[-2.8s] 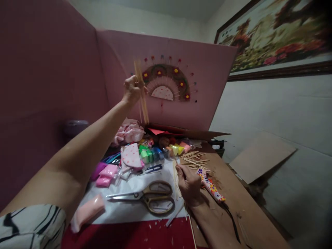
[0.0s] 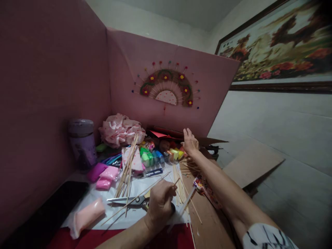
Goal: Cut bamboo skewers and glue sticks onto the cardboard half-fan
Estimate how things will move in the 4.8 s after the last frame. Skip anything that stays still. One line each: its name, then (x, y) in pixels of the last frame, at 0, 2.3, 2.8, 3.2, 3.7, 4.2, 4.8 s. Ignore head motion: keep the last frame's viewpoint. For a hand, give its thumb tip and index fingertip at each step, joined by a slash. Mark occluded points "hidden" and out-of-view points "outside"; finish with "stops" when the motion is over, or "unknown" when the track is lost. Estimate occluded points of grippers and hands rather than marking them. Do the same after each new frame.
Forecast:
long bamboo skewer: (137, 198) (134, 203) (132, 202) (143, 194) (154, 186) (162, 167) (175, 153)
short bamboo stick: (175, 183) (175, 179) (173, 175) (159, 167) (142, 157) (154, 154) (153, 148)
brown cardboard sheet: (200, 140) (192, 133) stops

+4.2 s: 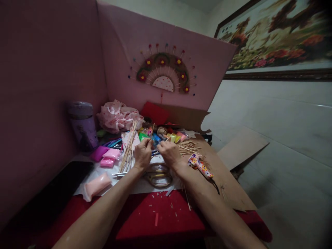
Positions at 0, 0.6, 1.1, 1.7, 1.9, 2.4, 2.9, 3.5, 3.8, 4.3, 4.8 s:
gold-handled scissors: (149, 176) (149, 176) (149, 176) (149, 176) (149, 176) (149, 176) (149, 175) (152, 173) (164, 174) (194, 151) (173, 146)
long bamboo skewer: (160, 147) (171, 132) (137, 120) (149, 126) (151, 129) (156, 131) (154, 129) (154, 130) (162, 130) (156, 128) (166, 131)
short bamboo stick: (152, 135) (151, 128) (142, 133) (153, 147) (154, 148) (155, 149) (154, 148) hidden hidden hidden hidden
left hand: (153, 140)/(154, 146) (156, 137)/(154, 140) (148, 132)/(149, 137) (159, 147)/(157, 151) (159, 148)/(157, 153) (158, 151)/(157, 154) (157, 151)/(156, 155) (158, 152)/(155, 156) (160, 153)/(158, 156) (157, 150)/(154, 154) (165, 158)/(162, 160)
right hand: (160, 148)/(159, 149) (173, 139)/(166, 130) (166, 151)/(163, 150) (162, 156)/(159, 157) (161, 156)/(158, 159) (161, 157)/(158, 159) (159, 163)/(157, 165) (162, 175)/(155, 166) (179, 174)/(168, 165) (195, 162)/(194, 146) (164, 146)/(168, 140)

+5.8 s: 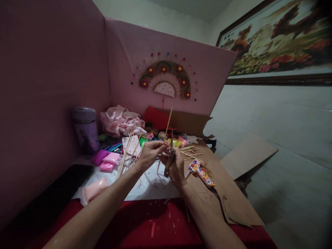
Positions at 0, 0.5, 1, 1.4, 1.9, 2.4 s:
long bamboo skewer: (165, 138) (165, 138) (159, 135) (151, 131) (161, 132) (164, 135)
left hand: (170, 147)/(169, 147) (170, 145)/(167, 151) (163, 137)/(159, 144) (156, 132)/(154, 137) (163, 136)/(160, 141) (166, 139)/(164, 143)
right hand: (160, 156)/(168, 150) (162, 155)/(166, 151) (163, 157)/(165, 149) (162, 159)/(166, 152) (163, 158)/(161, 154) (167, 156)/(162, 153)

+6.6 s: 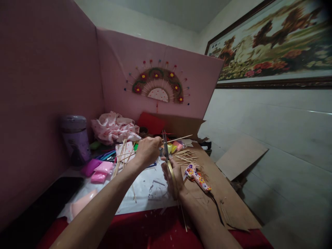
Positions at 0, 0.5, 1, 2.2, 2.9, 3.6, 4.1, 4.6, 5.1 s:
gold-handled scissors: hidden hidden (168, 159) (148, 176) (151, 176) stops
long bamboo skewer: (162, 143) (162, 143) (161, 144) (147, 130) (163, 153) (161, 155) (163, 154) (161, 147) (152, 136)
left hand: (160, 142)/(159, 145) (159, 143)/(160, 146) (159, 143)/(160, 146) (147, 129)/(148, 133) (159, 155)/(160, 160) (159, 156)/(161, 157) (167, 160)/(161, 163) (169, 151)/(161, 156) (164, 129)/(161, 136)

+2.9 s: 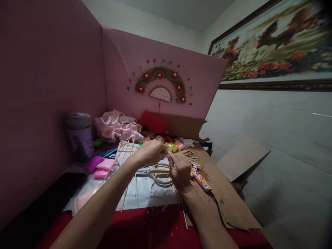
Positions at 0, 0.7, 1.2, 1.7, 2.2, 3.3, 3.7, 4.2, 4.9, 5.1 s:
gold-handled scissors: (153, 174) (153, 174) (153, 174) (153, 174) (153, 174) (170, 148) (180, 146) (182, 146) (181, 148) (179, 149)
long bamboo skewer: (165, 151) (164, 154) (165, 153) (164, 145) (156, 134) (142, 145) (163, 164) (169, 174) (171, 177) (171, 177)
short bamboo stick: hidden hidden hidden hidden hidden (142, 133) (161, 150) hidden hidden hidden
left hand: (162, 153)/(162, 158) (161, 154)/(163, 155) (169, 158)/(163, 161) (171, 149)/(163, 154) (167, 127)/(164, 135) (147, 120)/(144, 125) (166, 146)/(162, 149) (168, 156)/(168, 157) (154, 149)/(151, 151) (145, 155)/(142, 156)
right hand: (170, 157)/(167, 152) (166, 159)/(162, 158) (170, 158)/(168, 164) (185, 156)/(180, 149) (163, 173)/(160, 173) (178, 159)/(181, 146) (181, 156)/(186, 148) (182, 156)/(187, 148) (181, 157)/(185, 149) (180, 158)/(184, 149)

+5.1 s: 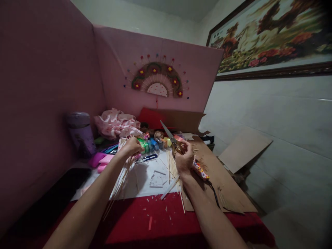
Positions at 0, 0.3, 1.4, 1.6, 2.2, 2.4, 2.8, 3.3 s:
long bamboo skewer: hidden (125, 170) (132, 154) (142, 139) (145, 138) (146, 138) (144, 135) (150, 137)
left hand: (144, 150)/(141, 150) (140, 157)/(139, 158) (136, 144)/(137, 143) (145, 138)/(142, 134) (152, 142)/(147, 141) (151, 142)/(148, 140) (150, 139)/(147, 138) (154, 151)/(151, 154)

